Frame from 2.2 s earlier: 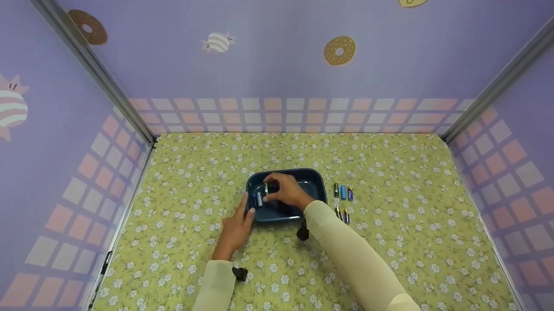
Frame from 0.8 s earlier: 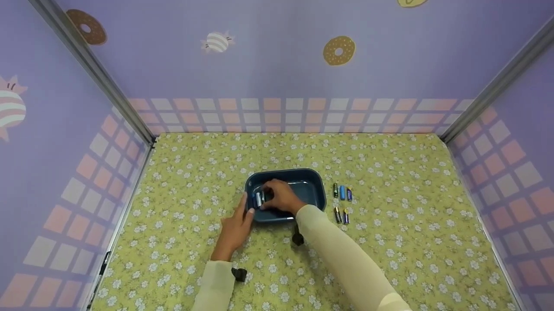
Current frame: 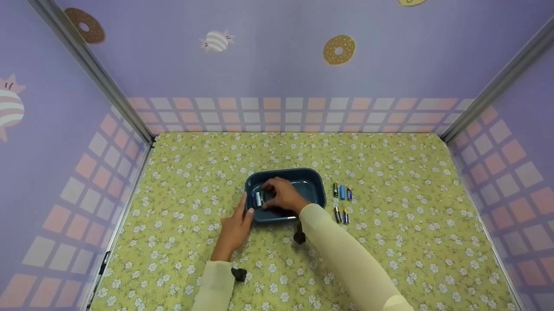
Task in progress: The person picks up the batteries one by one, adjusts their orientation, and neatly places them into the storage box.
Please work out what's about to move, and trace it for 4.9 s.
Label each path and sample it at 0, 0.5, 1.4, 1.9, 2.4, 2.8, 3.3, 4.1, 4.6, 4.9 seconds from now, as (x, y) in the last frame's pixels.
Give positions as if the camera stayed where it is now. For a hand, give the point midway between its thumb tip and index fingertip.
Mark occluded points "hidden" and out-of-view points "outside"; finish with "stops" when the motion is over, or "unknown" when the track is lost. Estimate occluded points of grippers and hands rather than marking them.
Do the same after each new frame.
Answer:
right hand: (259, 194) (273, 181) (326, 167) (335, 186) (341, 203) (342, 208) (341, 211) stops

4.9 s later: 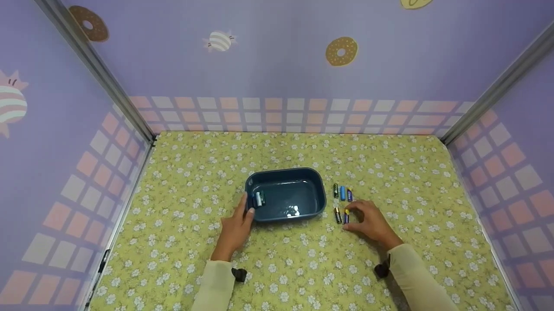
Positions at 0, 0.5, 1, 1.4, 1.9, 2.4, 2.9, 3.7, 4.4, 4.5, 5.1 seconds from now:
purple battery with yellow tip: (346, 216) (348, 212) (348, 209) (344, 205) (338, 200) (330, 194) (319, 189) (301, 184) (283, 183) (280, 184) (267, 187)
right hand: (340, 214) (342, 211) (341, 208) (339, 202) (334, 196) (325, 191) (314, 187) (295, 181) (278, 181) (275, 181) (263, 186)

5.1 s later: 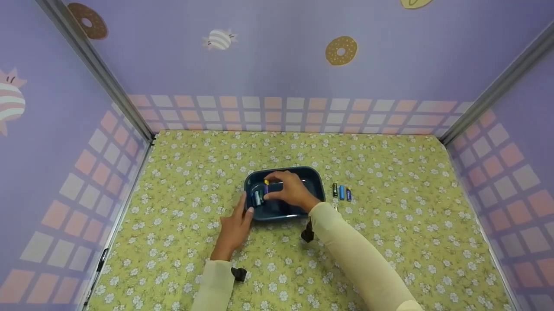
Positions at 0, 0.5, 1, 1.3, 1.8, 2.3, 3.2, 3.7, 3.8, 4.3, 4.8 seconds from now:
right hand: (262, 185) (260, 187) (262, 191) (261, 191) (261, 191) (261, 192) (262, 193) (265, 192) (267, 190) (286, 176) (315, 164)

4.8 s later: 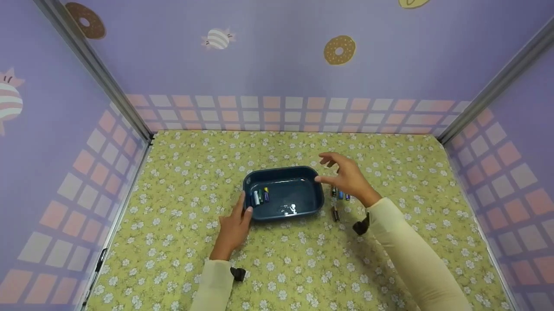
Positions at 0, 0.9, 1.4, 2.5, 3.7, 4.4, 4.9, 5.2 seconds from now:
black battery with gold tip: (336, 213) (336, 213) (336, 213) (336, 213) (336, 213) (334, 209) (332, 201) (327, 196)
right hand: (313, 164) (332, 187) (333, 201) (329, 211) (330, 212) (329, 208) (327, 199) (322, 193)

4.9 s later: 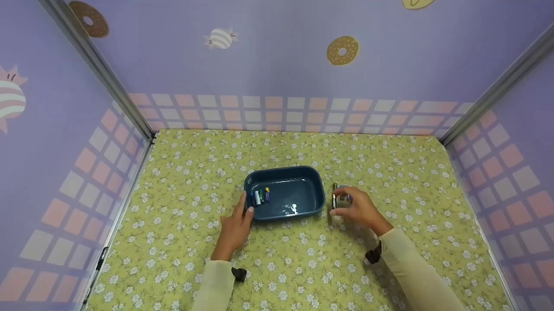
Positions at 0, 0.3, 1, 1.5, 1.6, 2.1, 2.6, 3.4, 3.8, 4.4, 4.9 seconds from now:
black battery with gold tip: (333, 201) (329, 196) (314, 186) (302, 182) (300, 181) (288, 181) (278, 185) (272, 191) stops
right hand: (328, 199) (323, 194) (308, 183) (296, 180) (293, 179) (282, 179) (273, 183) (267, 188) stops

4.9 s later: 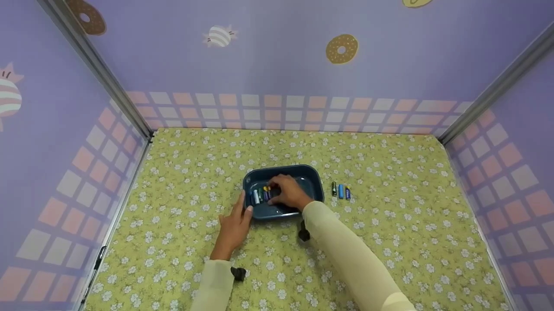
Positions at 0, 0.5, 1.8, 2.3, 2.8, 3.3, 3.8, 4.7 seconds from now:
right hand: (264, 191) (264, 191) (283, 177) (313, 166) (336, 162) (343, 172) (345, 182) (342, 189)

